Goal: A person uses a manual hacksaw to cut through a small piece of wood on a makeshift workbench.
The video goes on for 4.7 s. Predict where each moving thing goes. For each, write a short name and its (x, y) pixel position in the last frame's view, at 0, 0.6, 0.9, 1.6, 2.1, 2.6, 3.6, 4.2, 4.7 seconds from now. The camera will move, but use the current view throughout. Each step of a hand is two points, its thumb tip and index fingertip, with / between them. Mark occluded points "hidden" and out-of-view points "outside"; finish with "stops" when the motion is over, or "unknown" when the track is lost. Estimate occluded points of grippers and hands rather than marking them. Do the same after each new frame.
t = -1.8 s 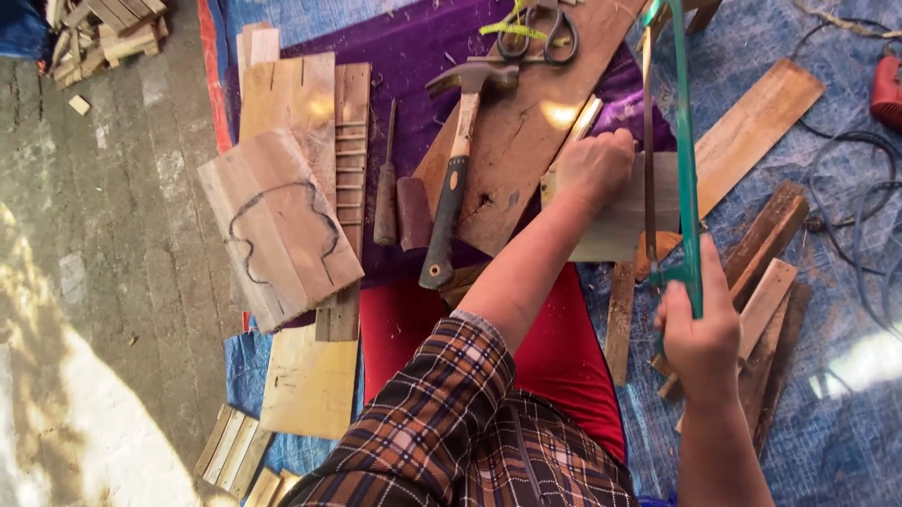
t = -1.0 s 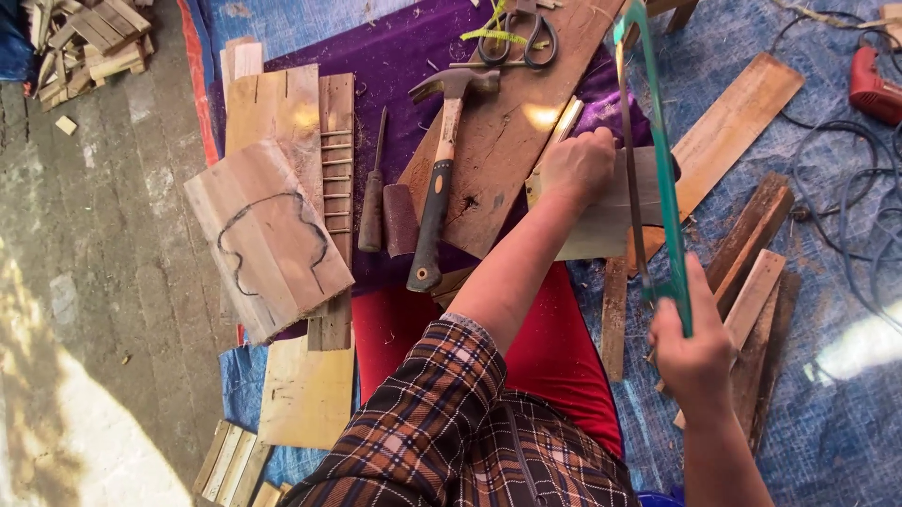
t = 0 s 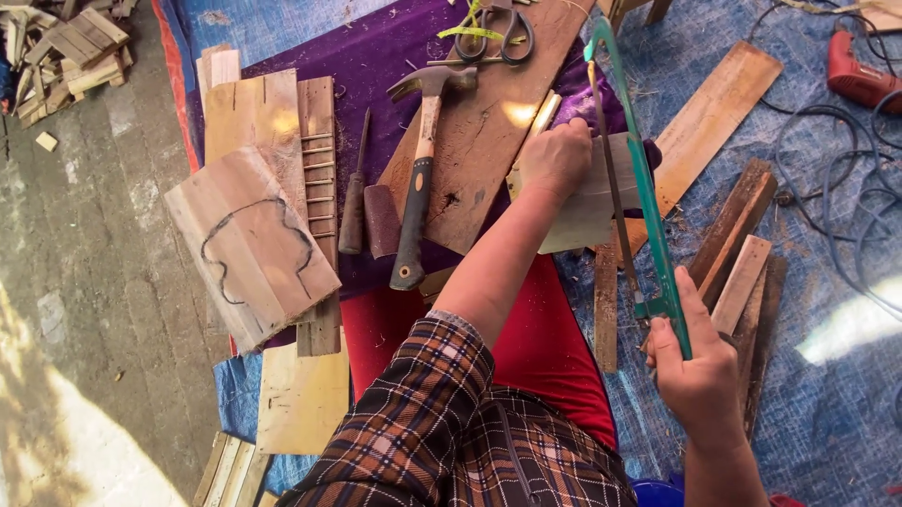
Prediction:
green hacksaw: (647, 190) (694, 156) (672, 184) (684, 222) (643, 225) (633, 223) (650, 273) (623, 189) (631, 146)
small partly cut wooden piece: (578, 194) (584, 132) (571, 126) (540, 160) (543, 163) (542, 161) (539, 163) (547, 166) (548, 162)
left hand: (582, 132)/(572, 148) (588, 107)/(578, 91) (582, 127)/(574, 117) (561, 177)/(562, 145) (565, 173)/(559, 143) (562, 172)/(558, 142) (560, 171)/(557, 143) (570, 174)/(568, 151) (570, 173)/(569, 146)
right hand: (658, 330)/(680, 274) (694, 363)/(721, 314) (700, 388)/(720, 342) (695, 394)/(713, 346) (662, 384)/(676, 341) (650, 378)/(662, 333) (663, 427)/(676, 375) (625, 338)/(641, 297) (628, 283)/(641, 238)

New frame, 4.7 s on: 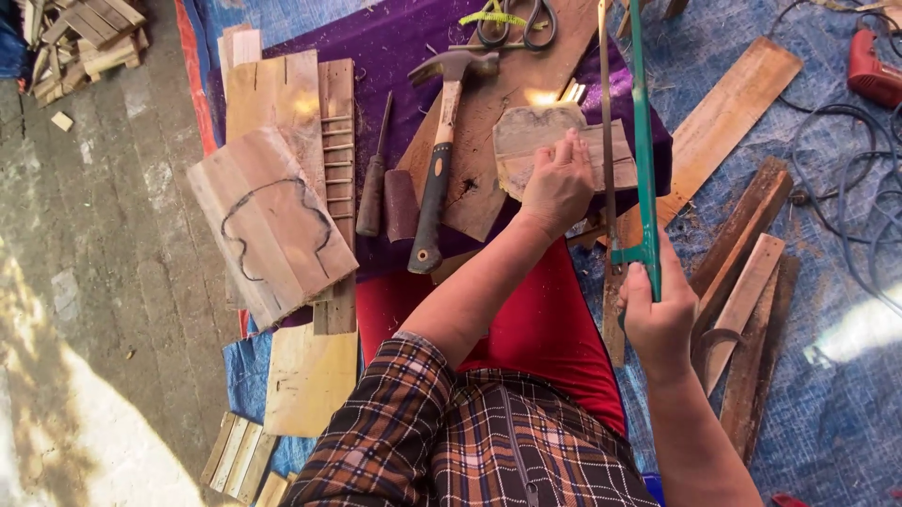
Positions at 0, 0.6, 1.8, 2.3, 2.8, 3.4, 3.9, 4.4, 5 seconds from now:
green hacksaw: (644, 134) (642, 152) (631, 173) (643, 186) (723, 175) (801, 175) (699, 178) (731, 181) (653, 193)
small partly cut wooden piece: (560, 152) (559, 155) (548, 154) (552, 157) (553, 152) (585, 121) (564, 132) (564, 143) (574, 144)
left hand: (582, 163)/(581, 136) (580, 168)/(585, 140) (571, 165)/(573, 140) (572, 172)/(573, 144) (574, 176)/(577, 142) (562, 153)/(588, 115) (547, 164)/(550, 116) (537, 170)/(536, 161) (549, 214)/(552, 199)
right hand: (637, 274)/(651, 228) (642, 294)/(658, 255) (630, 323)/(646, 285) (647, 338)/(659, 296) (710, 343)/(727, 297) (757, 394)/(765, 345) (712, 395)/(720, 342) (735, 416)/(756, 355) (681, 371)/(695, 321)

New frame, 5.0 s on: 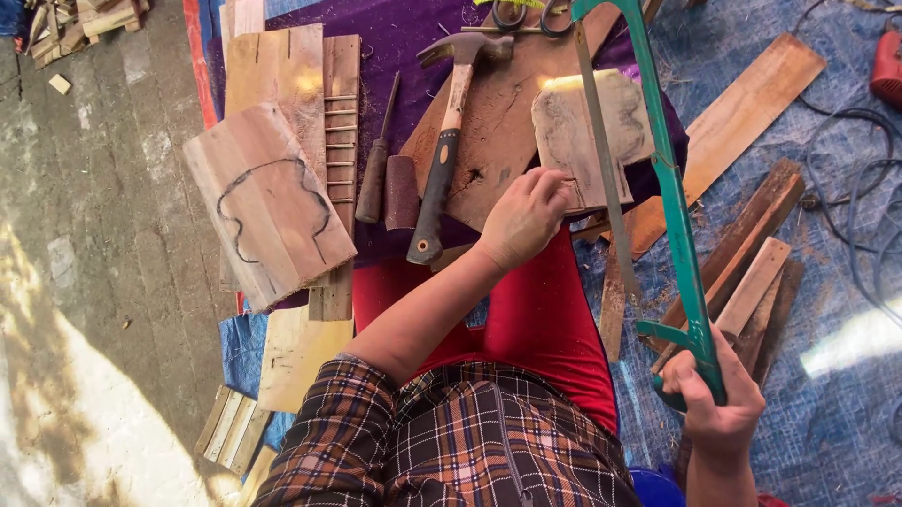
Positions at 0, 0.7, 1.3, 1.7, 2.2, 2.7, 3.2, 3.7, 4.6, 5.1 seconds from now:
green hacksaw: (669, 190) (624, 199) (622, 207) (617, 192) (732, 180) (725, 188) (741, 198) (695, 211) (686, 213) (705, 216)
small partly cut wooden piece: (592, 135) (603, 117) (598, 114) (597, 112) (599, 133) (635, 98) (609, 120) stops
left hand: (560, 206)/(564, 191) (573, 167)/(564, 128) (568, 159)/(561, 125) (560, 164)/(557, 125) (566, 171)/(574, 144) (620, 127)/(616, 107) (615, 162)/(629, 121) (623, 147)/(628, 114) stops
right hand: (684, 373)/(703, 324) (641, 361)/(662, 317) (637, 366)/(659, 328) (644, 353)/(660, 314) (707, 377)/(735, 333) (725, 376)/(758, 330) (702, 374)/(732, 332) (680, 379)/(703, 342) (660, 377)/(690, 334) (670, 375)/(700, 334)

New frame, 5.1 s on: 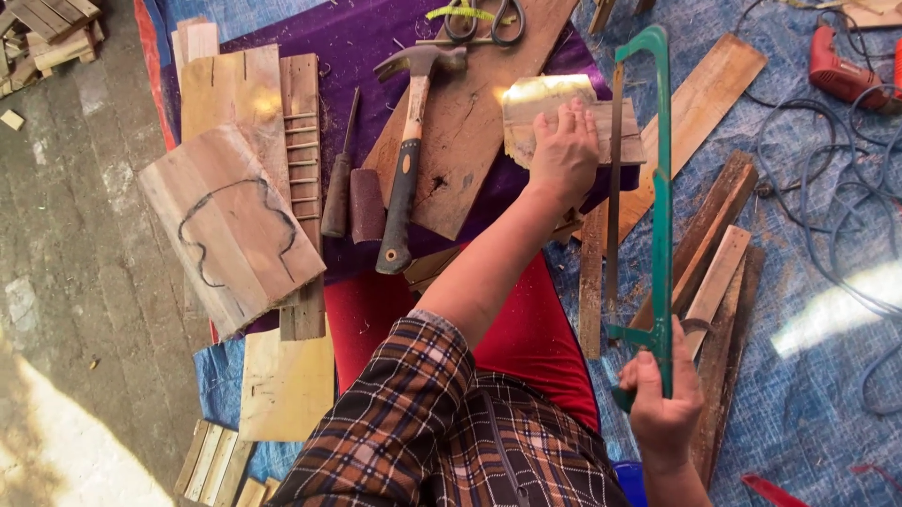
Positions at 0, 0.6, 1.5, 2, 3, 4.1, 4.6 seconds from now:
green hacksaw: (662, 204) (644, 229) (664, 107) (646, 205) (624, 204) (653, 166) (642, 178)
small partly cut wooden piece: (569, 124) (562, 123) (557, 115) (559, 120) (520, 114) (545, 119) (557, 124)
left hand: (587, 142)/(587, 108) (579, 138)/(577, 106) (571, 137)/(580, 106) (575, 139)/(582, 107) (536, 131)/(543, 105) (554, 129)/(553, 103) (571, 133)/(573, 104)
right hand: (643, 360)/(667, 318) (634, 389)/(655, 347) (634, 241)/(652, 205) (636, 359)/(660, 319) (624, 357)/(640, 314) (640, 305)/(657, 270) (625, 333)/(645, 291)

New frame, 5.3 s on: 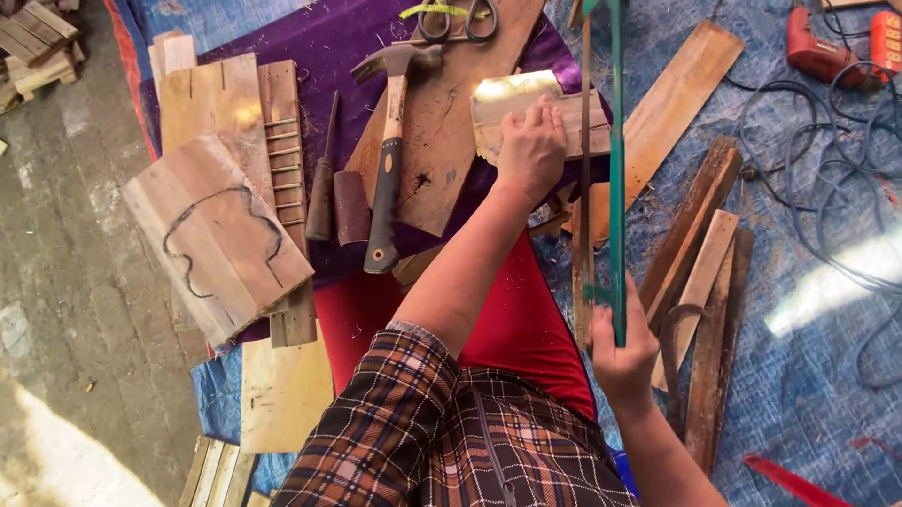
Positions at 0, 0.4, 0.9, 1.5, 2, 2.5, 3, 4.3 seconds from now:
green hacksaw: (617, 162) (619, 205) (619, 117) (618, 193) (620, 199) (615, 177) (617, 192) (563, 175)
left hand: (554, 133)/(555, 106) (554, 134)/(555, 106) (545, 135)/(552, 107) (552, 136)/(554, 107) (548, 137)/(550, 108) (543, 155)/(545, 119) (512, 349)/(532, 303) (463, 313)/(459, 301)
right hand: (602, 314)/(621, 273) (608, 362)/(627, 321) (602, 250)/(622, 213) (605, 355)/(625, 308) (609, 354)/(627, 315) (590, 355)/(605, 323) (586, 339)/(592, 308) (598, 351)/(582, 319)

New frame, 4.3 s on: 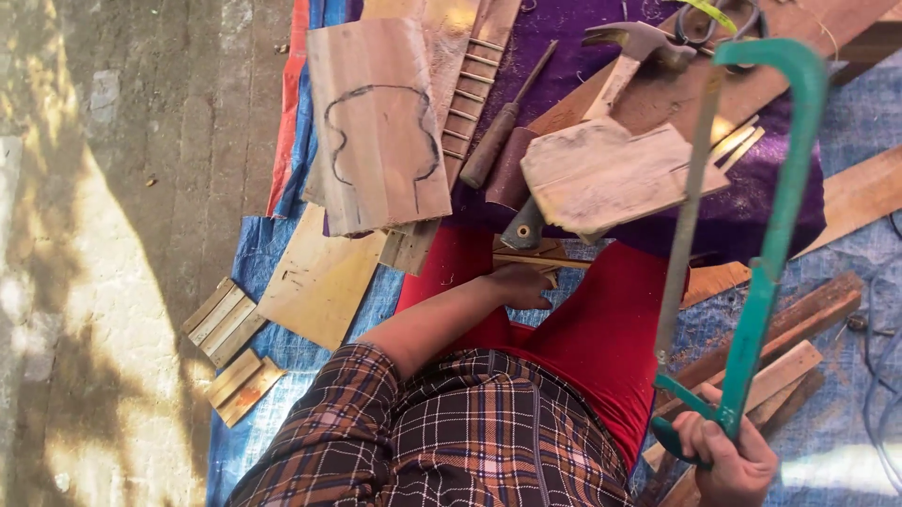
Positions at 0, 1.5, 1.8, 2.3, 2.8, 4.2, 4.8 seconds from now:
green hacksaw: (778, 246) (800, 303) (811, 298) (783, 319) (801, 333) (841, 224) (826, 270)
small partly cut wooden piece: (617, 175) (710, 176) (709, 168) (708, 162) (699, 156) (698, 168) (704, 170)
left hand: (543, 307)/(539, 293) (746, 206)/(769, 166) (744, 203)/(766, 163) (741, 199)/(762, 160) (723, 216)/(754, 155) (723, 199)/(754, 162) (738, 199)/(759, 166)
right hand: (708, 428)/(708, 390) (704, 455)/(774, 426) (731, 452)/(788, 423) (701, 469)/(743, 438) (733, 498)/(787, 462) (761, 363)/(809, 338) (738, 412)/(793, 384)

